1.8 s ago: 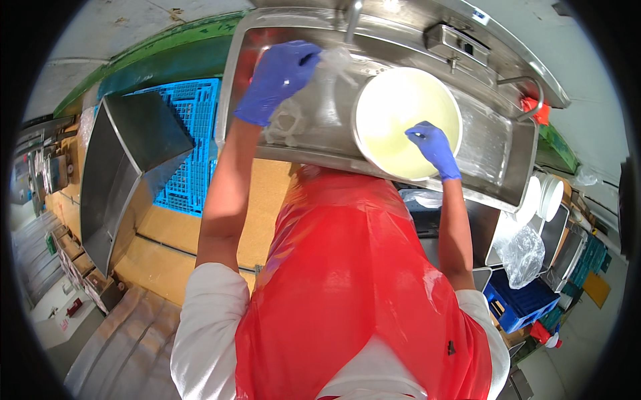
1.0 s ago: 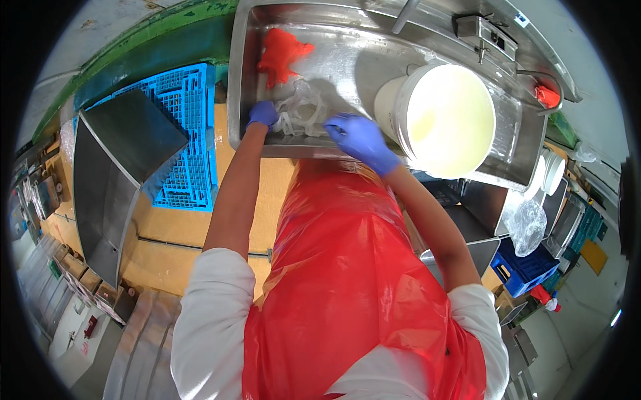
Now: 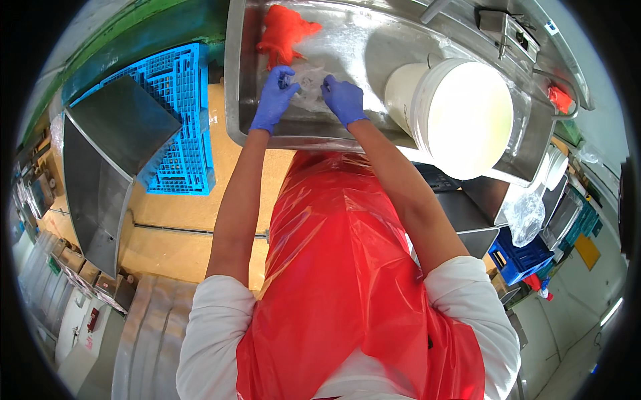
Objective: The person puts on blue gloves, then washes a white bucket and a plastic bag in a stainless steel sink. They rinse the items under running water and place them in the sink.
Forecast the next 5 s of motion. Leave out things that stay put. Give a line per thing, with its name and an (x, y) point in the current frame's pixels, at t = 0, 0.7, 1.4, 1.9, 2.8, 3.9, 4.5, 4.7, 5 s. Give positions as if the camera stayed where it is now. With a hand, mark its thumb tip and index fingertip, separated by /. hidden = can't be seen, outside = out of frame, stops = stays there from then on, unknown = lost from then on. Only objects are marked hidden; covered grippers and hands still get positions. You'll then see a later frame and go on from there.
small clear plastic bag: hidden hidden hidden hidden (356, 118) (608, 184) (571, 141) (530, 104) (515, 104)
left hand: (297, 86)/(292, 77) (306, 95)/(308, 79) (281, 95)/(280, 88) (290, 86)/(286, 78) (348, 102)/(344, 101) (602, 202)/(610, 193) (561, 134)/(556, 130) (530, 91)/(528, 94) (518, 93)/(517, 94)
right hand: (322, 90)/(322, 82) (323, 92)/(322, 91) (317, 92)/(317, 88) (327, 90)/(327, 88) (368, 138)/(362, 129) (599, 186)/(593, 170) (575, 143)/(567, 135) (541, 121)/(536, 114) (528, 104)/(522, 97)

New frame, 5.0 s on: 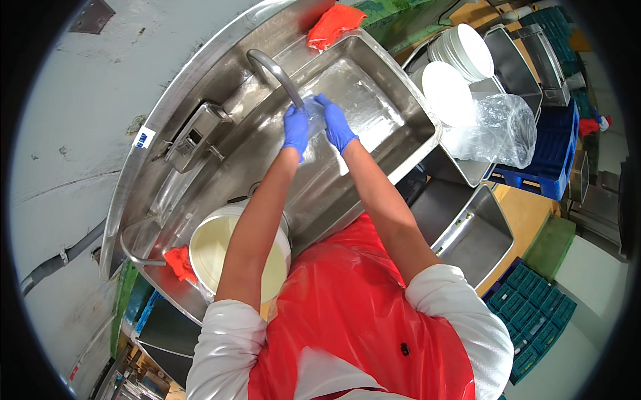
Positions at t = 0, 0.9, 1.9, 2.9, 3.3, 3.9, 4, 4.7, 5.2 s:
small clear plastic bag: (314, 117) (320, 158) (216, 286) (227, 260) (226, 250) (227, 264) (228, 265) (227, 260) (225, 251)
left hand: (302, 105)/(308, 103) (306, 143)/(317, 144) (196, 296)/(204, 285) (215, 260)/(219, 253) (218, 250)/(220, 242) (216, 262)/(223, 258) (221, 266)/(226, 261) (220, 266)/(226, 261) (226, 260)/(226, 260)
right hand: (318, 98)/(307, 103) (347, 153)/(337, 144) (240, 274)/(238, 273) (251, 259)/(249, 247) (250, 247)/(245, 242) (233, 263)/(230, 259) (230, 262)/(228, 258) (230, 258)/(226, 253) (236, 245)/(232, 239)

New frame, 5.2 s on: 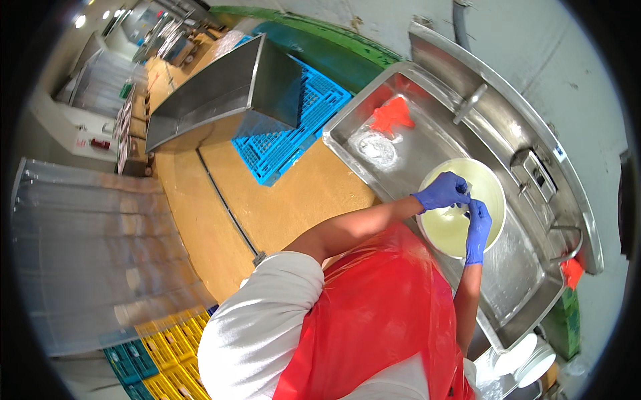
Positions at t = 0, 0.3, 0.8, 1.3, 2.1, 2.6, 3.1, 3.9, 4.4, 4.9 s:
crumpled clear plastic bundle: (378, 149) (378, 149) (378, 149) (378, 149) (378, 149) (378, 149) (378, 149) (380, 157) (416, 123) (345, 263)
left hand: (467, 199)/(463, 198) (466, 196)/(461, 195) (461, 197)/(458, 198) (460, 198)/(464, 189) (460, 196)/(455, 197) (458, 197)/(460, 197) (442, 187)/(445, 186) (370, 145)/(370, 137) (399, 134)/(406, 135) (370, 188)/(370, 193)
right hand: (467, 205)/(469, 202) (467, 203)/(467, 198) (464, 201)/(466, 199) (465, 198)/(467, 195) (456, 202)/(455, 199) (456, 205)/(454, 209) (444, 205)/(448, 210) (391, 166)/(397, 175) (414, 134)/(416, 139) (339, 269)/(348, 275)

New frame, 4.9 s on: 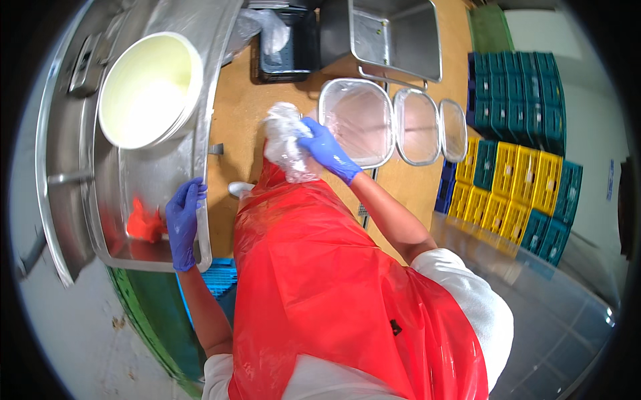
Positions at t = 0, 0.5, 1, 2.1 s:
white plastic bucket: (150, 91) (150, 91) (150, 91) outside
crumpled clear plastic bundle: (288, 142) (425, 132) hidden hidden
left hand: (192, 187)/(200, 182) (206, 141)/(210, 138) (107, 128)/(129, 114) (131, 12)/(122, 29)
right hand: (298, 141)/(297, 129) (429, 136)/(435, 130) (325, 63)/(326, 57) outside

